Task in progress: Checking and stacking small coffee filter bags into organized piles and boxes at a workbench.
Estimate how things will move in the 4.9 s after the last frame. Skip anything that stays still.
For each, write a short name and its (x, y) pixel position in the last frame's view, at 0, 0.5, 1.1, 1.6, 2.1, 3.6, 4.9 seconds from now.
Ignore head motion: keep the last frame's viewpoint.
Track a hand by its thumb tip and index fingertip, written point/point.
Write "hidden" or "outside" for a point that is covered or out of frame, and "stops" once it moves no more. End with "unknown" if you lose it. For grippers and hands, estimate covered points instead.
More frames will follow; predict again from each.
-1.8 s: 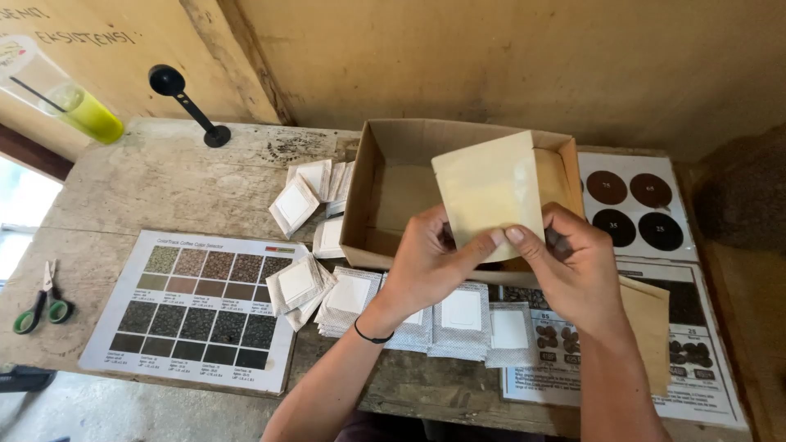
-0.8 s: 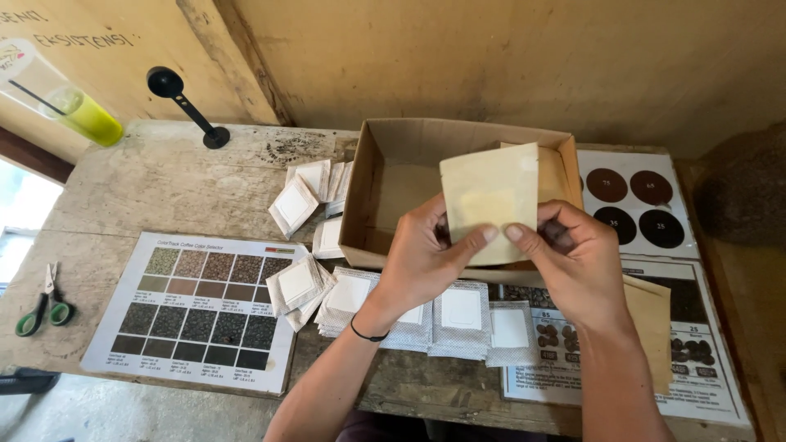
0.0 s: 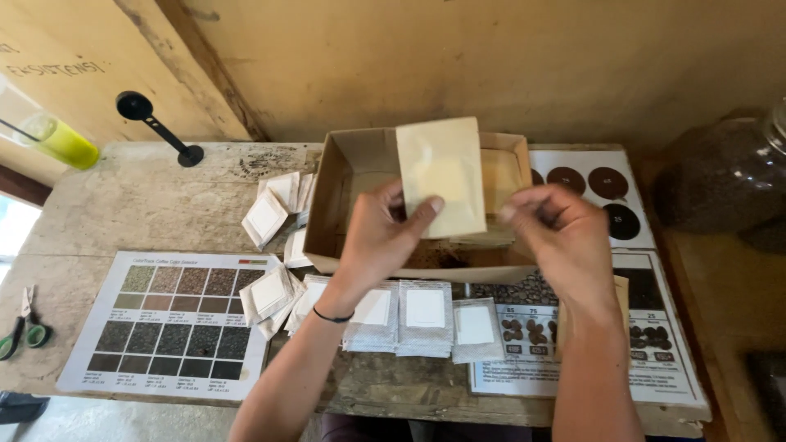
filled kraft paper pouch: (442, 178) (490, 182) stops
empty kraft paper pouch: (617, 313) (617, 313) (617, 313) (617, 313) (617, 313) (597, 325) (601, 325)
left hand: (445, 201)/(443, 191) (494, 198)/(475, 187) (506, 191)/(464, 156) (519, 187)/(481, 157) (490, 166)/(466, 178) (587, 376)/(599, 354) (600, 380)/(608, 352)
right hand: (496, 211)/(509, 201) (548, 194)/(550, 184) (546, 196)/(542, 187) (551, 194)/(541, 184) (512, 208)/(503, 205) (592, 377)/(598, 342) (632, 374)/(619, 364)

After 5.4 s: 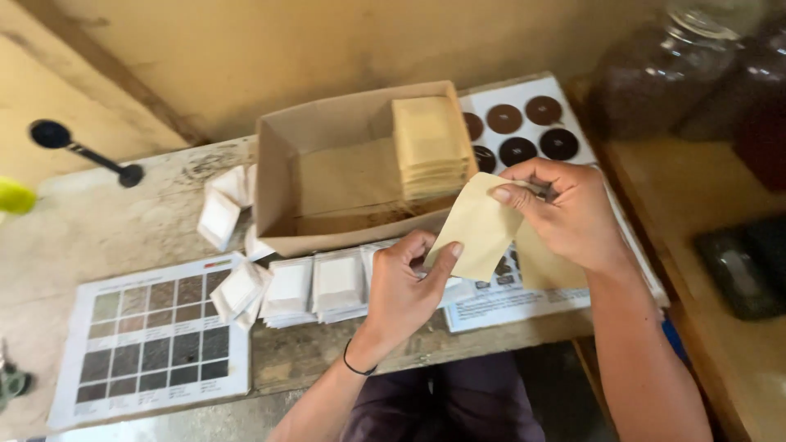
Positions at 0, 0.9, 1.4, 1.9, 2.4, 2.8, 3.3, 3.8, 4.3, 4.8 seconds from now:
empty kraft paper pouch: (479, 227) (341, 146) (340, 159) (337, 164) (341, 164) (345, 167) (340, 173) (363, 157) stops
left hand: (456, 250)/(446, 260) (372, 159)/(368, 154) (366, 175)/(365, 170) (365, 181)/(364, 175) (354, 173)/(360, 174) (351, 181)/(354, 188) (358, 189)/(354, 193) (300, 154)/(292, 148) (298, 162)/(306, 174) (299, 160)/(312, 170)
right hand: (495, 189)/(498, 181) (380, 153)/(364, 143) (377, 168)/(362, 161) (368, 177)/(355, 168) (369, 176)/(357, 168) (360, 183)/(348, 164) (372, 177)/(353, 180) (402, 153)/(406, 156) (405, 147)/(406, 152) (398, 155)/(399, 152)

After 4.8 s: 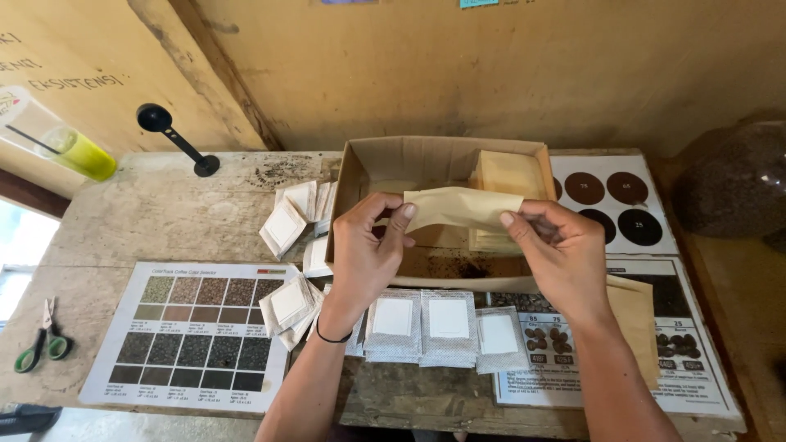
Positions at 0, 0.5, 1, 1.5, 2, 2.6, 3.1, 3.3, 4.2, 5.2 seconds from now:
empty kraft paper pouch: (463, 209) (463, 218) (468, 212) (474, 210) (461, 208) (468, 206) (417, 228) (410, 227) (439, 222) (450, 235)
left hand: (408, 205)/(416, 216) (404, 203)/(416, 204) (407, 209)/(414, 210) (415, 220)/(418, 227) (401, 209)/(405, 208) (387, 193)/(396, 187) (395, 194)/(399, 192) (391, 191)/(397, 196) (421, 192)/(452, 193) (444, 201)/(456, 206)
right hand: (503, 218)/(504, 214) (514, 218)/(507, 227) (521, 214)/(515, 225) (534, 211)/(524, 222) (516, 221)/(516, 232) (498, 229)/(506, 241) (406, 295)/(423, 263) (390, 305)/(413, 260) (439, 297)/(454, 261) (482, 349)/(524, 327)

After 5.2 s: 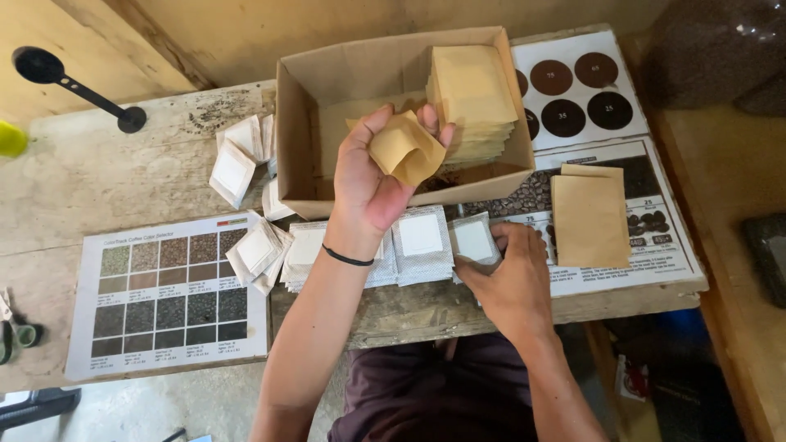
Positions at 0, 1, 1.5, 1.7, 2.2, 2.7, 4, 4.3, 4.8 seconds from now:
empty kraft paper pouch: (404, 147) (387, 139) (376, 133) (391, 146) (385, 119) stops
white coffee filter bag: (474, 241) (489, 228) (466, 113) (442, 86) (443, 96) (440, 120) (448, 122) stops
left hand: (391, 108)/(407, 114) (369, 100)/(366, 108) (376, 109)/(355, 72) (390, 138)/(377, 99) (431, 148)/(421, 99) (425, 153)/(420, 149) (436, 152)/(435, 126) (436, 158)/(433, 127) (436, 153)/(435, 137)
right hand: (455, 261)/(496, 232) (498, 234)/(501, 230) (480, 123)/(482, 101) (458, 96)/(456, 82) (460, 110)/(454, 91) (453, 146)/(434, 124) (429, 160)/(423, 89) (432, 160)/(419, 89) (418, 156)/(420, 92)

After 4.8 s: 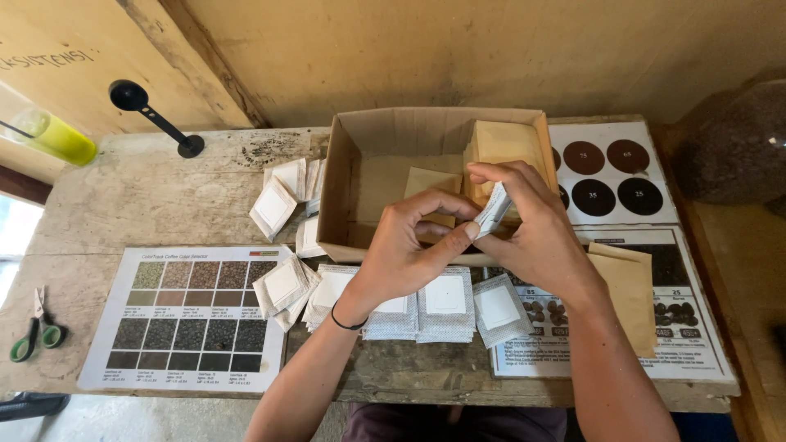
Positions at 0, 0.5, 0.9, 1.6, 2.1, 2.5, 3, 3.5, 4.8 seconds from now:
white coffee filter bag: (493, 210) (493, 209) (492, 209) (493, 209) (492, 208) (491, 207) (489, 206) (482, 211) (445, 191)
left hand: (479, 230)/(480, 214) (473, 233)/(477, 218) (476, 234)/(478, 217) (476, 229)/(476, 215) (472, 226)/(476, 219) (473, 228)/(475, 218) (474, 231)/(473, 214) (460, 224)/(462, 215) (460, 213)/(458, 208)
right hand: (459, 227)/(469, 170) (470, 228)/(473, 168) (469, 228)/(473, 173) (472, 222)/(473, 169) (472, 220)/(475, 170) (471, 222)/(475, 171) (459, 223)/(471, 167) (476, 227)/(469, 171) (464, 220)/(467, 211)

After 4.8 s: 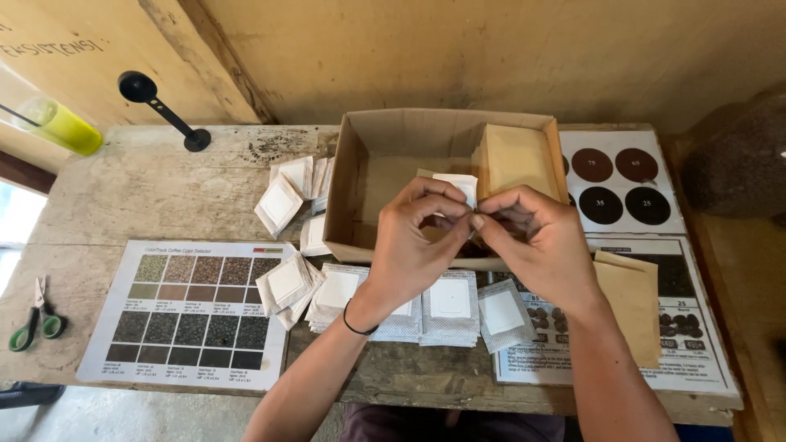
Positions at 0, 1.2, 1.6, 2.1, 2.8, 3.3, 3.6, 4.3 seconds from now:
white coffee filter bag: (458, 193) (468, 196) (470, 195) (472, 194) (475, 197) (461, 195) (464, 199) (474, 210)
left hand: (472, 216)/(470, 211) (462, 214)/(461, 216) (456, 211)/(453, 213) (470, 219)/(469, 218) (453, 216)/(449, 214) (463, 214)/(445, 174) (454, 207)/(457, 197) (481, 240)/(458, 152)
right hand: (476, 223)/(479, 214) (487, 214)/(487, 219) (493, 216)/(491, 222) (481, 212)/(482, 219) (506, 208)/(500, 223) (484, 205)/(482, 219) (480, 207)/(480, 223) (501, 199)/(499, 209)

